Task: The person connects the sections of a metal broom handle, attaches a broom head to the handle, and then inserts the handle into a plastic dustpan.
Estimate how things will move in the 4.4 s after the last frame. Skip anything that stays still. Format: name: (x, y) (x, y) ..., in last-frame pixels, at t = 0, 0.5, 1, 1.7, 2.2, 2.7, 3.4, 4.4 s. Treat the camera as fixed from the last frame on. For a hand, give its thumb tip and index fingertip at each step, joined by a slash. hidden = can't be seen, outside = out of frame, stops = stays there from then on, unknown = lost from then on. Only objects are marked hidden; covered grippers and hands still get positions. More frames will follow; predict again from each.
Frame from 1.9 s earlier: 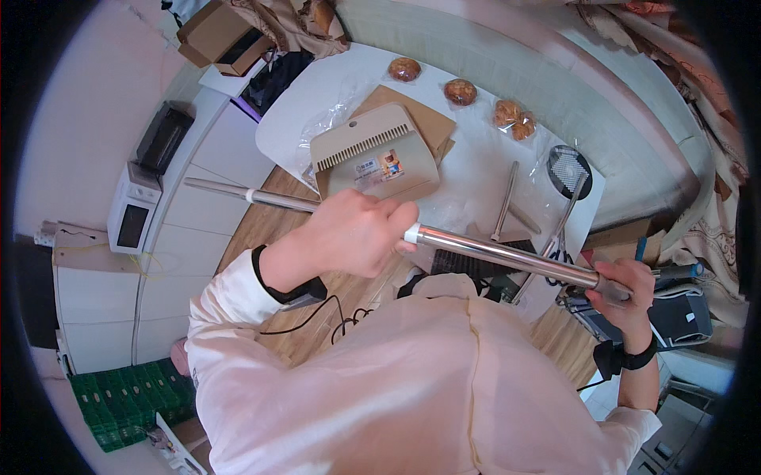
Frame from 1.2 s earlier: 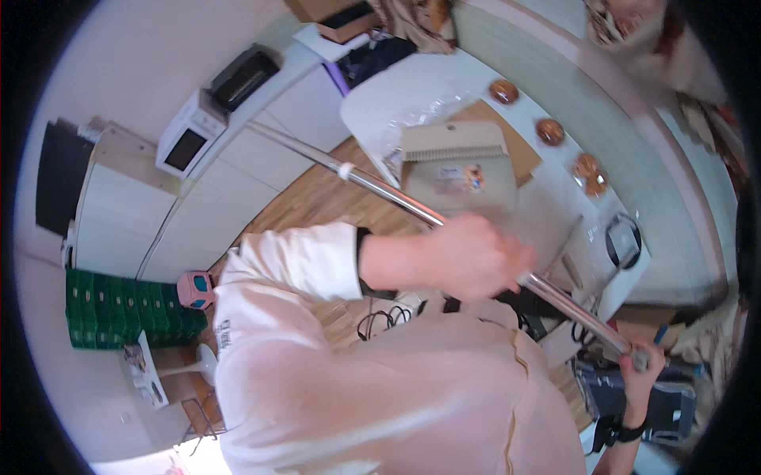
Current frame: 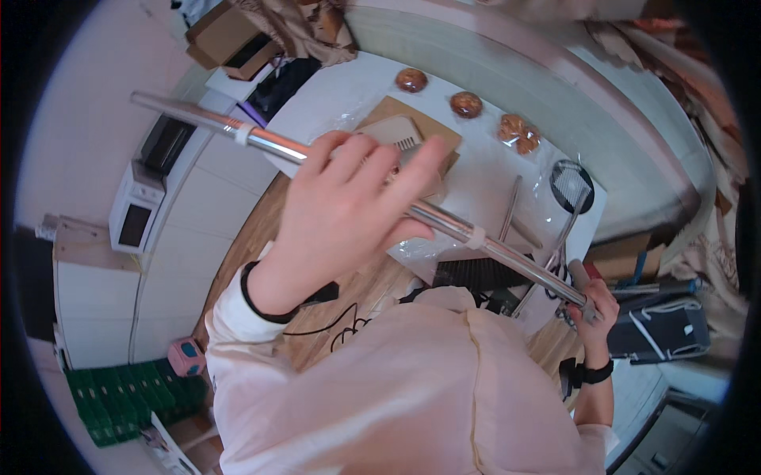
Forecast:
long metal broom pole with L-shaped grip: (357, 180) (350, 188) (349, 198) (503, 275) (507, 283) (328, 239) (333, 204) (317, 180)
left hand: (428, 234)/(432, 152) (434, 244)/(437, 194) (422, 242)/(414, 219) (513, 286)/(493, 288) (507, 294)/(487, 292) (482, 282)/(467, 263) (504, 269)/(482, 251) (473, 206)/(465, 202)
right hand: (567, 302)/(587, 293) (569, 311)/(591, 301) (577, 323)/(593, 307) (548, 293)/(576, 273) (535, 309)/(561, 278) (529, 275)/(538, 267) (557, 273)/(557, 260) (551, 230)/(552, 200)

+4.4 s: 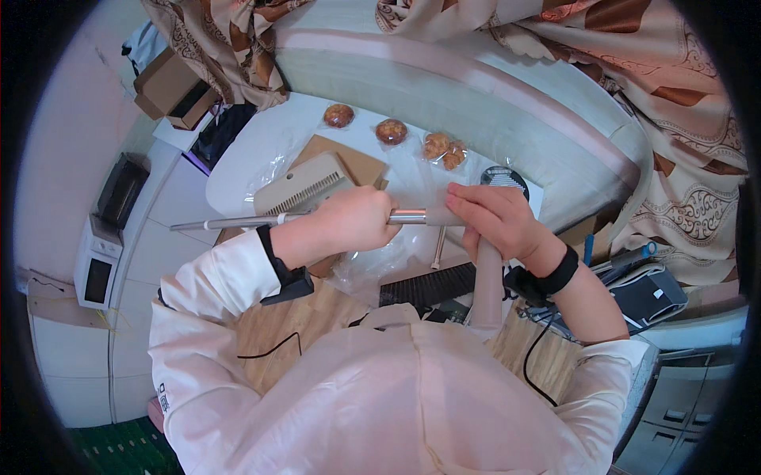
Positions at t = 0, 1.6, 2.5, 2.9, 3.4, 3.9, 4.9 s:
long metal broom pole with L-shaped grip: (244, 221) (301, 231) (610, 290) (619, 343) (612, 352) (621, 330) (691, 170)
beige broom head with black bristles: (428, 281) (428, 281) (428, 281) (430, 282) (423, 222) (323, 188) (358, 218)
left hand: (390, 223)/(383, 221) (406, 66)/(369, 94) (408, 272)/(404, 267) (415, 286)/(407, 266) (401, 250)/(406, 229) (373, 228)/(370, 197) (386, 223)/(390, 213)
right hand: (465, 229)/(457, 201) (302, 282)/(293, 233) (641, 272)/(624, 292) (628, 326)/(617, 344) (630, 342)/(617, 357) (629, 312)/(619, 329) (708, 195)/(694, 150)

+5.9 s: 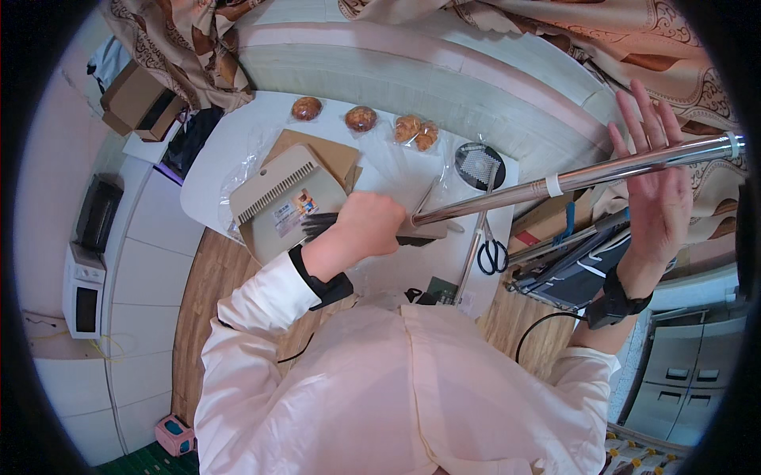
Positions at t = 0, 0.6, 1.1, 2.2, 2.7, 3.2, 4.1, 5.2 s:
long metal broom pole with L-shaped grip: (654, 160) (657, 135) (650, 117) (686, 232) (679, 266) (712, 291) (688, 272) (682, 180)
beige broom head with black bristles: (386, 226) (403, 232) (421, 244) (424, 230) (440, 240) (458, 249) (455, 240) (448, 259)
left hand: (384, 236)/(385, 230) (395, 239)/(398, 229) (409, 250)/(413, 239) (421, 232)/(420, 219) (419, 252)/(427, 225) (432, 250)/(443, 223) (433, 249)/(439, 222) (422, 246)/(430, 219)
right hand: (680, 163)/(662, 116) (557, 216)/(548, 133) (507, 205)/(514, 168) (548, 238)/(530, 241) (557, 220)/(539, 259) (593, 304)/(572, 286) (584, 232)/(555, 253) (570, 226)/(556, 237)

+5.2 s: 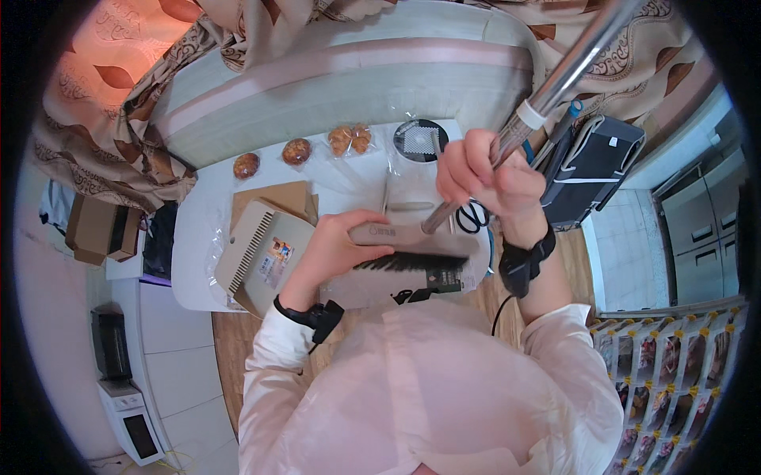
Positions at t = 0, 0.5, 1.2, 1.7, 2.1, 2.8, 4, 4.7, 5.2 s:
long metal broom pole with L-shaped grip: (586, 50) (523, 73) (530, 24) (550, 70) (488, 72) (510, 69) (488, 91) (556, 63) (483, 92)
beige broom head with black bristles: (414, 243) (410, 267) (418, 256) (424, 266) (410, 251) (421, 256) (414, 274) (418, 208) (412, 233)
left hand: (386, 244)/(381, 217) (388, 264)/(382, 245) (393, 251)/(388, 229) (399, 268)/(389, 247) (399, 252)/(385, 237) (401, 254)/(393, 237) (395, 273)/(383, 256) (403, 223)/(391, 205) (398, 243)/(386, 226)
right hand: (495, 159)/(492, 174) (438, 169)/(447, 207) (485, 141)/(473, 141) (466, 150)/(476, 192) (438, 154)/(434, 182) (445, 152)/(450, 180) (436, 158)/(447, 192) (476, 102)/(472, 137) (436, 136)/(439, 164)

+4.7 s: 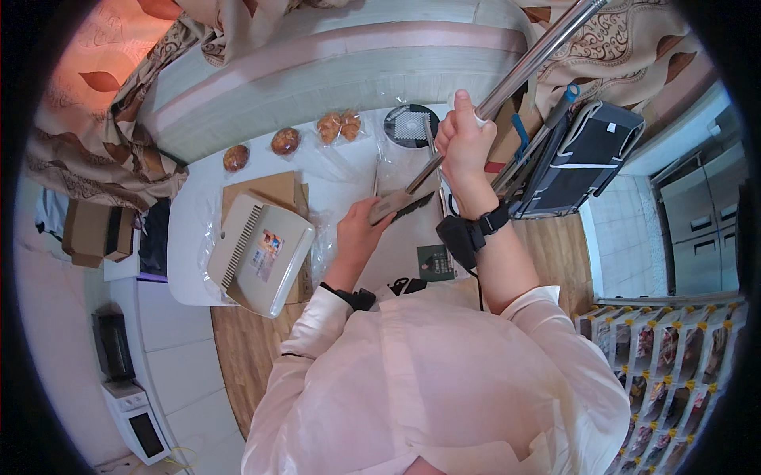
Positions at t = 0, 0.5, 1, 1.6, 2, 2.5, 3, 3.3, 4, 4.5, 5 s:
long metal broom pole with L-shaped grip: (541, 50) (474, 78) (495, 46) (467, 40) (512, 111) (615, 234) (572, 223) (560, 225) (520, 201) (521, 195) (521, 195)
beige broom head with black bristles: (404, 202) (398, 225) (408, 202) (450, 259) (491, 282) (512, 279) (523, 264) (520, 257) (514, 242) (522, 236) (522, 236)
left hand: (390, 217)/(376, 200) (386, 237)/(374, 221) (416, 209)/(416, 193) (460, 215)/(463, 205) (499, 249)/(504, 231) (312, 252)/(319, 246) (324, 281)/(328, 276) (337, 299)/(341, 296) (343, 320)/(346, 319) (340, 313)/(340, 309) (370, 228)/(365, 211)
right hand: (458, 93)/(455, 128) (419, 129)/(423, 157) (415, 131)/(424, 145) (457, 55)/(497, 11) (488, 69)/(503, 48) (612, 216)/(610, 224) (557, 224)/(557, 226) (547, 238)/(553, 232) (524, 199)/(543, 198) (519, 250)/(521, 242) (430, 229)/(444, 217)

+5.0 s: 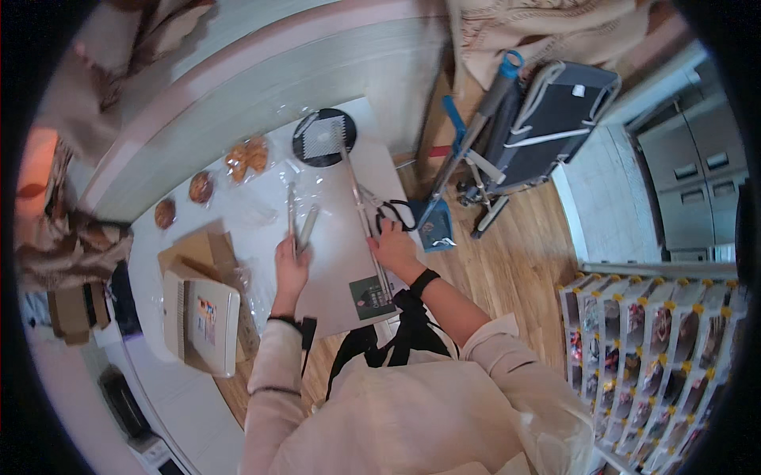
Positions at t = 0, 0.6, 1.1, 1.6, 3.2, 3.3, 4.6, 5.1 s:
two-section metal pole with white collar: (360, 208) (389, 213) (388, 323) (392, 274) (371, 309) (373, 309) (340, 297) (332, 309)
short metal tube: (291, 216) (291, 216) (291, 216) (291, 216) (120, 355) (118, 351) (94, 352) (94, 343)
straight beige plastic grip: (308, 227) (311, 240) (219, 299) (247, 287) (184, 357) (182, 355) (140, 338) (148, 339)
left hand: (302, 255)/(293, 237) (313, 252)/(314, 250) (218, 309)/(221, 288) (259, 279)/(263, 286) (157, 346)/(158, 322) (158, 346)/(158, 321) (116, 320)/(123, 304) (122, 321)/(131, 309)
right hand: (369, 242)/(385, 224) (408, 241)/(417, 237) (419, 306)/(431, 296) (423, 272)/(440, 268) (408, 285)/(418, 278) (409, 286)/(419, 279) (403, 259)/(403, 247) (381, 273)/(391, 255)

